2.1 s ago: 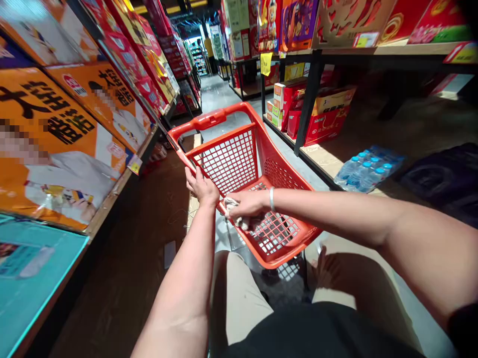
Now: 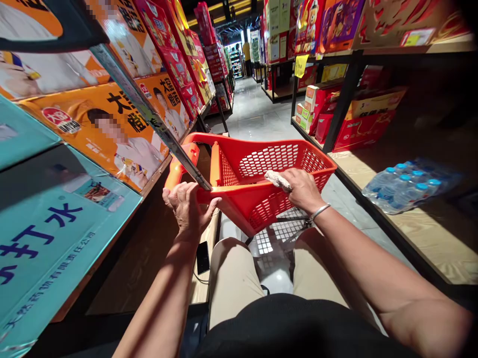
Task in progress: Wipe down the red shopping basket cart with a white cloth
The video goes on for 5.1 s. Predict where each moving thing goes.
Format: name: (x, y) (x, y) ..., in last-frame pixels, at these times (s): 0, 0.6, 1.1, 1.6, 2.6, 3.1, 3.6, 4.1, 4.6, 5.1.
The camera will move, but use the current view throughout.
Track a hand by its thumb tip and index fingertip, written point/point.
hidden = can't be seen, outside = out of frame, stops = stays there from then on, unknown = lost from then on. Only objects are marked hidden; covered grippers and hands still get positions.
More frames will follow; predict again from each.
red shopping basket cart: (254, 181) (253, 180) (253, 180) (253, 181) (246, 178) (244, 178) (244, 179) (243, 178) (243, 175) (247, 166)
white cloth: (277, 180) (263, 181) (248, 207) (279, 188) (282, 176) (286, 208) (288, 208) (289, 185) (322, 172) (295, 198)
left hand: (217, 197)/(200, 187) (233, 200)/(232, 180) (227, 195)/(231, 181) (239, 202)/(242, 183) (251, 186)/(246, 181) (246, 184)/(241, 178) (245, 186)/(240, 182) (263, 189)/(261, 180) (266, 185)/(262, 179) (261, 171)/(253, 172)
right hand: (289, 187)/(275, 177) (278, 187)/(260, 175) (247, 215)/(238, 211) (272, 199)/(268, 193) (290, 185)/(281, 173) (289, 205)/(283, 205) (296, 208)/(287, 203) (295, 197)/(289, 183) (332, 180)/(318, 167) (304, 205)/(296, 195)

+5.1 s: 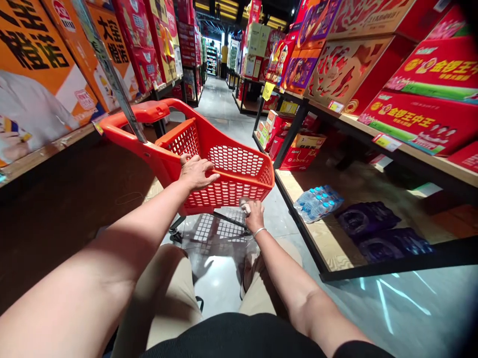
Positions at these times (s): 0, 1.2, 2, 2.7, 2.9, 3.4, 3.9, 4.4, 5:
red shopping basket cart: (205, 167) (205, 164) (207, 163) (199, 160) (200, 161) (199, 163) (209, 167) (223, 169) (232, 170)
white cloth: (246, 207) (250, 192) (225, 224) (230, 187) (214, 196) (222, 195) (203, 205) (230, 173) (221, 216)
left hand: (219, 175)/(211, 174) (216, 189)/(222, 181) (208, 189)/(206, 197) (211, 212)/(215, 195) (211, 211)/(213, 197) (196, 208)/(196, 201) (192, 200)/(197, 186) (197, 199)/(197, 208) (199, 197)/(191, 209)
right hand: (253, 214)/(247, 204) (254, 198)/(249, 190) (225, 220)/(220, 218) (235, 196)/(229, 188) (220, 195)/(214, 187) (225, 193)/(222, 194) (208, 210)/(198, 204) (239, 178)/(231, 168) (224, 215)/(218, 213)

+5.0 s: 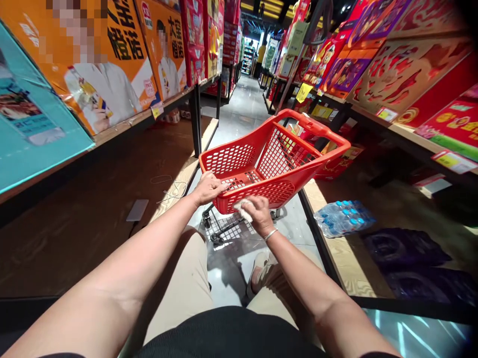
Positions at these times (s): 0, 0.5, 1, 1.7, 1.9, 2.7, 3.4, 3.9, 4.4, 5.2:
red shopping basket cart: (263, 166) (264, 168) (264, 166) (262, 166) (264, 166) (261, 170) (256, 177) (256, 176) (253, 180) (249, 175)
white cloth: (243, 209) (243, 217) (243, 211) (299, 161) (257, 180) (251, 202) (268, 205) (237, 197) (308, 174) (276, 194)
left hand: (228, 186)/(219, 196) (221, 190)/(217, 197) (231, 204)/(235, 183) (227, 194)/(229, 181) (234, 189)/(236, 177) (223, 187)/(227, 176) (213, 188)/(216, 178) (210, 190)/(213, 182) (214, 189)/(218, 179) (219, 184)/(224, 175)
right hand: (246, 209)/(242, 205) (247, 214)/(241, 211) (250, 210)/(243, 207) (303, 166)/(298, 158) (260, 187)/(256, 180) (255, 206)/(250, 204) (275, 209)/(270, 204) (241, 202)/(235, 198) (312, 176)/(307, 171) (279, 200)/(274, 195)

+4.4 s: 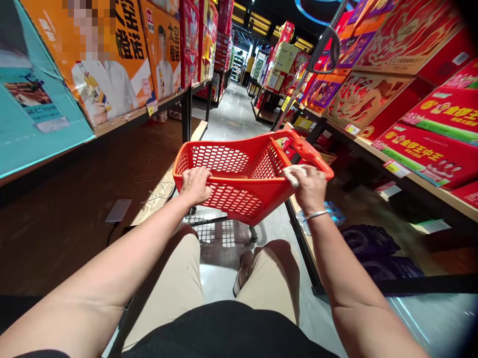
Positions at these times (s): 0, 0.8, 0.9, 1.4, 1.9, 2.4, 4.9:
red shopping basket cart: (245, 179) (241, 174) (239, 175) (236, 172) (231, 172) (225, 167) (245, 170)
white cloth: (292, 175) (264, 192) (252, 207) (298, 171) (283, 168) (270, 175) hidden
left hand: (208, 186)/(212, 177) (213, 182)/(218, 174) (213, 181)/(217, 174) (227, 184)/(235, 168) (226, 182)/(235, 168) (243, 183)/(251, 162) (240, 179)/(235, 181)
right hand: (296, 177)/(291, 172) (268, 198)/(263, 193) (258, 207)/(253, 206) (305, 173)/(300, 166) (293, 172)/(283, 169) (264, 187)/(255, 180) unknown

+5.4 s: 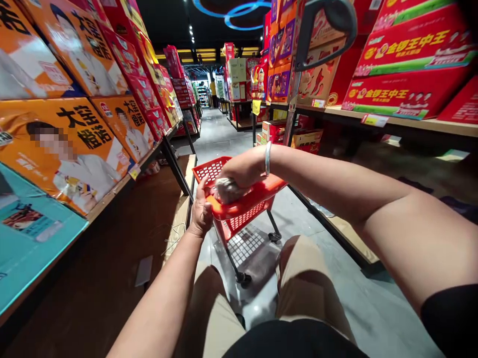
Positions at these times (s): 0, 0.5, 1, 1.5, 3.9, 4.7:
red shopping basket cart: (238, 204) (247, 196) (253, 184) (238, 193) (227, 194) (217, 193)
white cloth: (225, 189) (258, 195) (244, 211) (276, 183) (276, 186) hidden
left hand: (208, 203)/(211, 179) (204, 196)/(217, 195) (238, 197)/(238, 206) (217, 195)/(210, 196) (208, 198)/(204, 171) (223, 212)/(212, 201)
right hand: (236, 188)/(229, 190) (271, 214)/(262, 216) (246, 232)/(237, 237) (281, 190)/(270, 180) (269, 207)/(272, 184) unknown

